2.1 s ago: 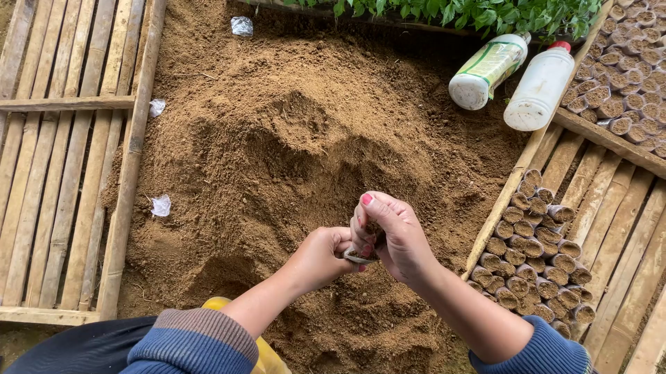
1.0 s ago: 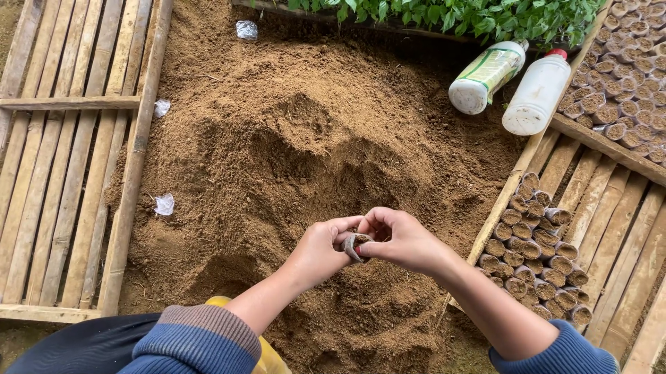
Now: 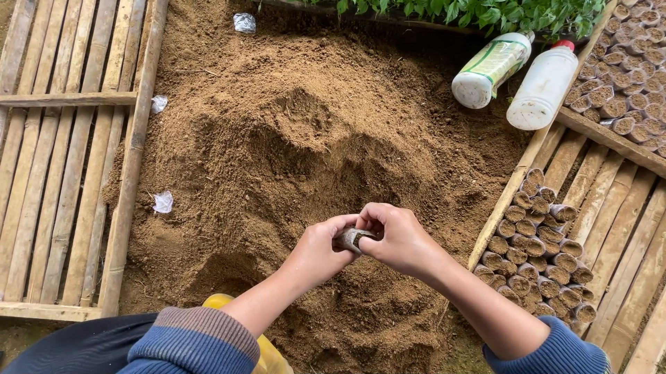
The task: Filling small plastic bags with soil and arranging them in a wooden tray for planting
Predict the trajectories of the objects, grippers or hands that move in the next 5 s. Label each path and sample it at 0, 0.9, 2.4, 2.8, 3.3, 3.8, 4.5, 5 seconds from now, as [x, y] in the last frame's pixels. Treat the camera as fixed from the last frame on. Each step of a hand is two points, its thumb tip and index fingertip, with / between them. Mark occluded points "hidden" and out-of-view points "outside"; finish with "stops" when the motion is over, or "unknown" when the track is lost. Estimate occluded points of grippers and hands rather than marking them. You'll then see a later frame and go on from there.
small soil-filled plastic bag: [354, 240] [350, 227] [349, 228] [349, 229] [350, 230] [350, 232] [354, 237] [353, 239]
left hand: [355, 257]/[363, 222] [352, 246]/[357, 218] [355, 244]/[359, 217] [354, 246]/[358, 218] [355, 248]/[359, 220] [354, 252]/[359, 223] [356, 258]/[362, 235] [356, 259]/[360, 239]
right hand: [363, 243]/[362, 238] [363, 209]/[360, 207] [364, 250]/[367, 248] [360, 265]/[360, 251] [370, 258]/[366, 257] [377, 181]/[374, 201] [366, 181]/[363, 211] [362, 187]/[361, 215]

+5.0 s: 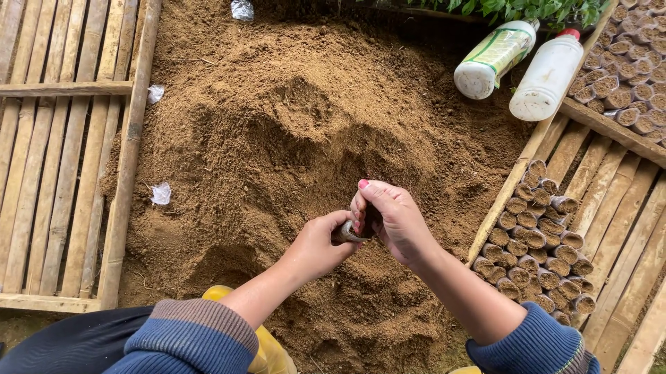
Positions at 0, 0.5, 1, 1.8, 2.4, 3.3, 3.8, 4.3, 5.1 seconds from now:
left hand: [355, 252]/[358, 232] [353, 251]/[358, 235] [353, 250]/[360, 231] [351, 249]/[359, 232] [353, 251]/[358, 231] [355, 251]/[347, 245] [360, 257]/[362, 230] [358, 249]/[359, 225] [357, 246]/[362, 210]
right hand: [361, 179]/[360, 208] [358, 182]/[359, 210] [359, 182]/[361, 211] [357, 184]/[358, 213] [360, 182]/[361, 210] [361, 189]/[351, 224] [353, 245]/[354, 233] [349, 236]/[353, 225] [341, 252]/[354, 263]

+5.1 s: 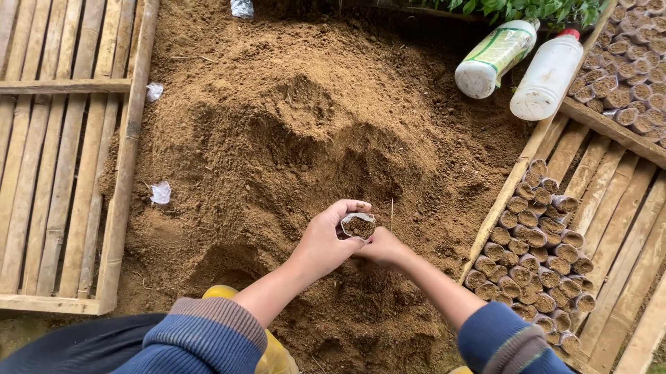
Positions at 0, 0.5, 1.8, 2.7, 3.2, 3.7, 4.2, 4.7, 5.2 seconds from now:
small soil-filled plastic bag: [357, 226] [376, 242] [406, 279] [401, 286] [403, 288] [403, 286] [402, 286] stops
left hand: [362, 243]/[367, 206] [377, 265]/[381, 237] [407, 289]/[424, 263] [408, 293]/[420, 265] [402, 300]/[420, 272] [405, 302]/[421, 274] [405, 303]/[424, 274] [403, 305]/[421, 275] [399, 299]/[418, 273]
right hand: [343, 249]/[355, 260] [423, 172]/[426, 213] [455, 316]/[410, 279] [456, 321]/[410, 289] [449, 325]/[423, 295] [443, 328]/[404, 298] [448, 325]/[409, 284] [443, 324]/[405, 284] [449, 323]/[398, 280]

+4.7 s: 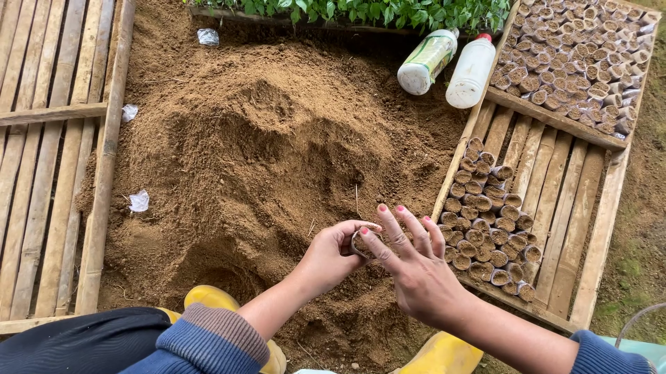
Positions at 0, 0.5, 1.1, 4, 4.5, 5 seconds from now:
right hand: [406, 272]/[365, 234] [412, 272]/[360, 235] [406, 272]/[369, 223] [487, 194]/[480, 176] [341, 219]/[331, 216] [326, 242]/[323, 235]

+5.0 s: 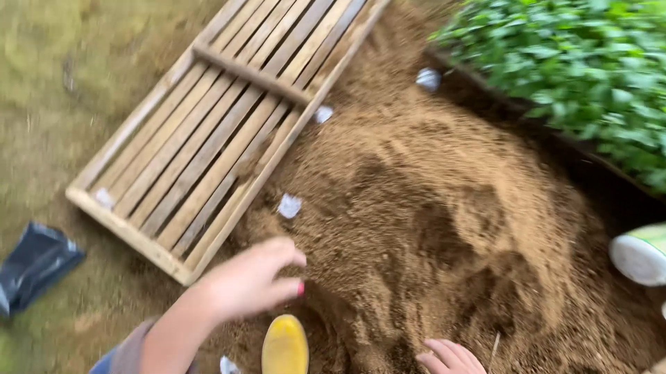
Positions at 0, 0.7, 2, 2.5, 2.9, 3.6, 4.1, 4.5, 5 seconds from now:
small clear plastic bag: [289, 206] [297, 210] outside outside outside [455, 363] [480, 373] [482, 364] [477, 365]
left hand: [302, 293]/[308, 267] [306, 241]/[308, 227] outside outside outside [455, 369]/outside [453, 361]/[455, 371] [457, 355]/[458, 361] [451, 357]/[450, 365]
right hand: [419, 369]/[419, 357] outside/[429, 357] outside outside outside [435, 354]/[443, 343] [445, 372]/[450, 365] outside outside/[437, 357]

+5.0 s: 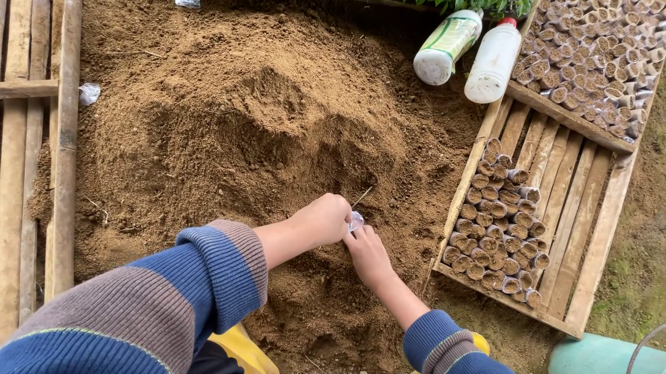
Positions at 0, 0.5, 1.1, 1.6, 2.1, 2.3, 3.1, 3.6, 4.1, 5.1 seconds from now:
small clear plastic bag: [354, 221] [350, 212] [345, 218] [346, 226] [361, 224] [367, 230] [362, 229] [366, 227] [363, 229] [360, 224]
left hand: [339, 230]/[344, 236] [357, 226]/[352, 231] [341, 232]/[335, 231] [340, 230]/[335, 237] [349, 227]/[350, 233] [356, 229]/[357, 233] [352, 233]/[356, 227] [358, 235]/[359, 230] [366, 239]/[369, 232] [370, 233]/[382, 217]
right hand: [357, 247]/[346, 238] [333, 249]/[336, 223] [346, 230]/[349, 225] [347, 240]/[345, 248] [405, 180]/[400, 200] [416, 175]/[411, 201] [419, 180]/[409, 204] [421, 184]/[408, 210] [421, 185]/[406, 212] [399, 201]/[385, 181]

